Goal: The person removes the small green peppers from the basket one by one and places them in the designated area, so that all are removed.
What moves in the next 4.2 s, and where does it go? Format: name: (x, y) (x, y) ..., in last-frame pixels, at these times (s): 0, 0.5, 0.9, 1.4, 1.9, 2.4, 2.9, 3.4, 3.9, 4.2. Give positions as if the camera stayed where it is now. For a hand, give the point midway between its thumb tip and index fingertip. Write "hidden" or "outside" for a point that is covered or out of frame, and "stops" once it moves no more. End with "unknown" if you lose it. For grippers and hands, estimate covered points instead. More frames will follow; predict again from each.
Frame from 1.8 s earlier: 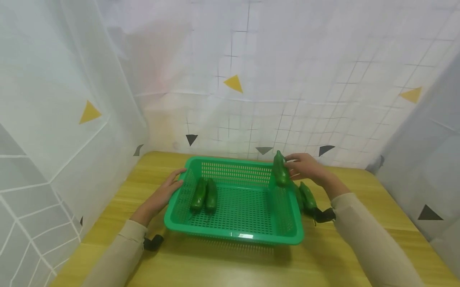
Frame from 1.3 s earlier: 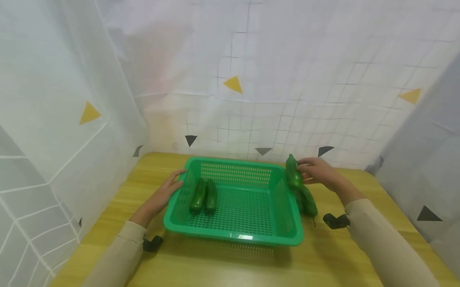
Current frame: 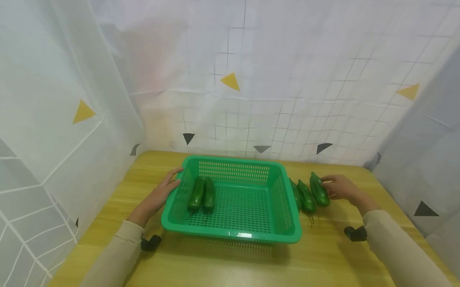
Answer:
right hand: (326, 184) (326, 188) (326, 190) (328, 189) (322, 176) (313, 170) (305, 163) (297, 156) (287, 151) (278, 151)

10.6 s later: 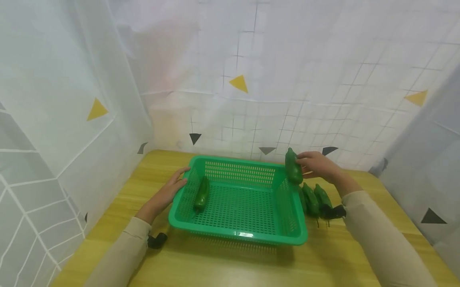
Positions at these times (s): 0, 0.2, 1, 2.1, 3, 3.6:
small green pepper: (293, 167) (299, 169) (323, 182) (338, 199) (336, 205) (336, 205)
right hand: (300, 161) (306, 162) (328, 175) (344, 192) (341, 187) unknown

